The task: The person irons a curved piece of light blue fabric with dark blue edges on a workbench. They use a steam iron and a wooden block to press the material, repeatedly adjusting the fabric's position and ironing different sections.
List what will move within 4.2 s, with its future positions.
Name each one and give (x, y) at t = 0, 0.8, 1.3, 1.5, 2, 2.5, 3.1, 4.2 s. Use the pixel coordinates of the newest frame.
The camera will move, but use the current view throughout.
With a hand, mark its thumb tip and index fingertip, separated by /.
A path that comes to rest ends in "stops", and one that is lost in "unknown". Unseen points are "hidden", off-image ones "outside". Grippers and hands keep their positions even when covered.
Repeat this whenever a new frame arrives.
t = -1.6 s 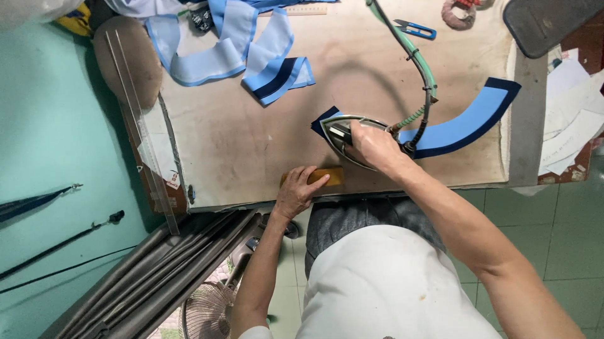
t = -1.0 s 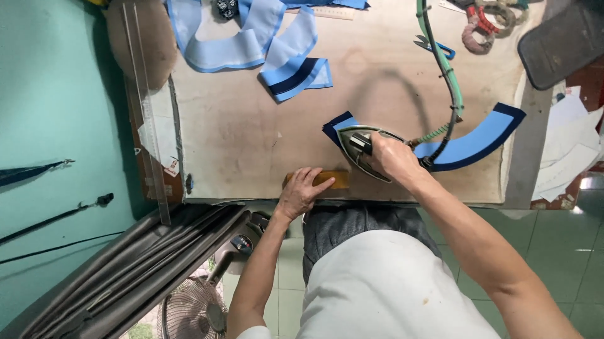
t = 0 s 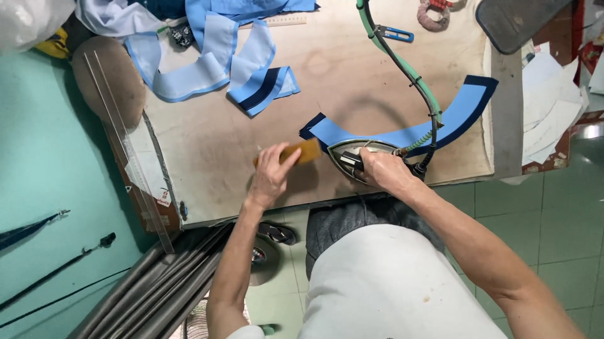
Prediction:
steam iron with green hose: (369, 162) (424, 195) (440, 153) (406, 138) (383, 150) (347, 148) (349, 152) (417, 173)
wooden pressing block: (289, 155) (334, 148) (355, 169) (347, 180) (249, 166) (248, 167) (248, 167) (255, 160)
left hand: (288, 166)/(302, 152) (332, 153)/(347, 151) (360, 185)/(370, 172) (352, 191)/(363, 181) (270, 157)/(263, 147) (309, 128)/(303, 128) (310, 127)/(302, 125) (269, 165)/(258, 147)
right hand: (361, 174)/(366, 161) (413, 198)/(424, 196) (430, 165)/(443, 154) (399, 153)/(407, 138) (377, 162)/(381, 148) (340, 154)/(344, 142) (344, 159)/(349, 146) (416, 191)/(418, 178)

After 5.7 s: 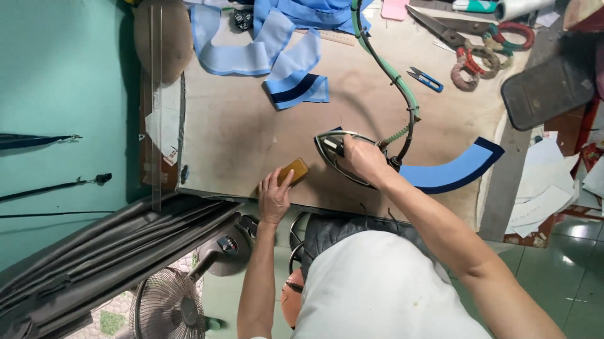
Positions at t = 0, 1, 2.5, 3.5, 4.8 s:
steam iron with green hose: (350, 157) (351, 160) (389, 202) (481, 219) (456, 174)
wooden pressing block: (284, 178) (285, 178) (343, 141) (298, 174) (251, 153)
curved light blue fabric with dark edges: (412, 178) (412, 178) (412, 178) (412, 178) (372, 166)
left hand: (288, 185)/(293, 171) (287, 186)/(293, 171) (343, 150)/(362, 143) (307, 180)/(317, 170) (306, 112)/(309, 111)
right hand: (342, 159)/(349, 149) (342, 163)/(352, 153) (378, 212)/(386, 202) (471, 224)/(482, 224) (450, 182)/(461, 169)

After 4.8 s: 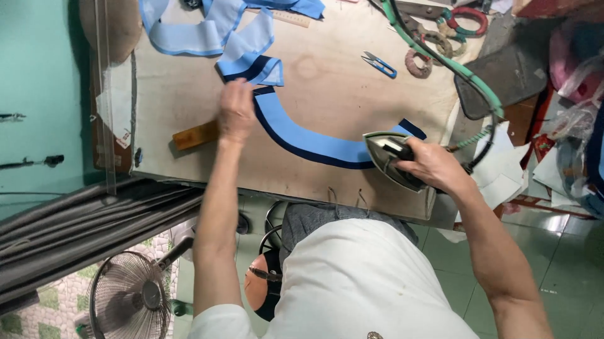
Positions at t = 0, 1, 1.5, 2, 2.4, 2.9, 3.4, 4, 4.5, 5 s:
steam iron with green hose: (400, 159) (345, 161) (320, 143) (339, 166) (355, 180) (377, 195) (412, 168) (412, 163) (427, 160) (435, 167)
wooden pressing block: (202, 135) (202, 135) (202, 135) (205, 132) (232, 129) (329, 154) (352, 178) (345, 172) (356, 160) (375, 154)
left hand: (253, 92)/(257, 92) (296, 156)/(294, 144) (286, 154)/(285, 142) (228, 137)/(214, 117) (244, 139)/(233, 114) (331, 158)/(345, 160) (354, 189)/(367, 184) (351, 181)/(361, 171) (360, 169)/(369, 158) (377, 162)/(386, 150)
right hand: (393, 167)/(407, 155) (336, 171)/(345, 159) (310, 154)/(323, 141) (328, 180)/(339, 169) (347, 191)/(356, 182) (367, 212)/(374, 198) (396, 174)/(411, 167) (405, 157)/(418, 159) (422, 153)/(433, 158) (430, 158)/(439, 163)

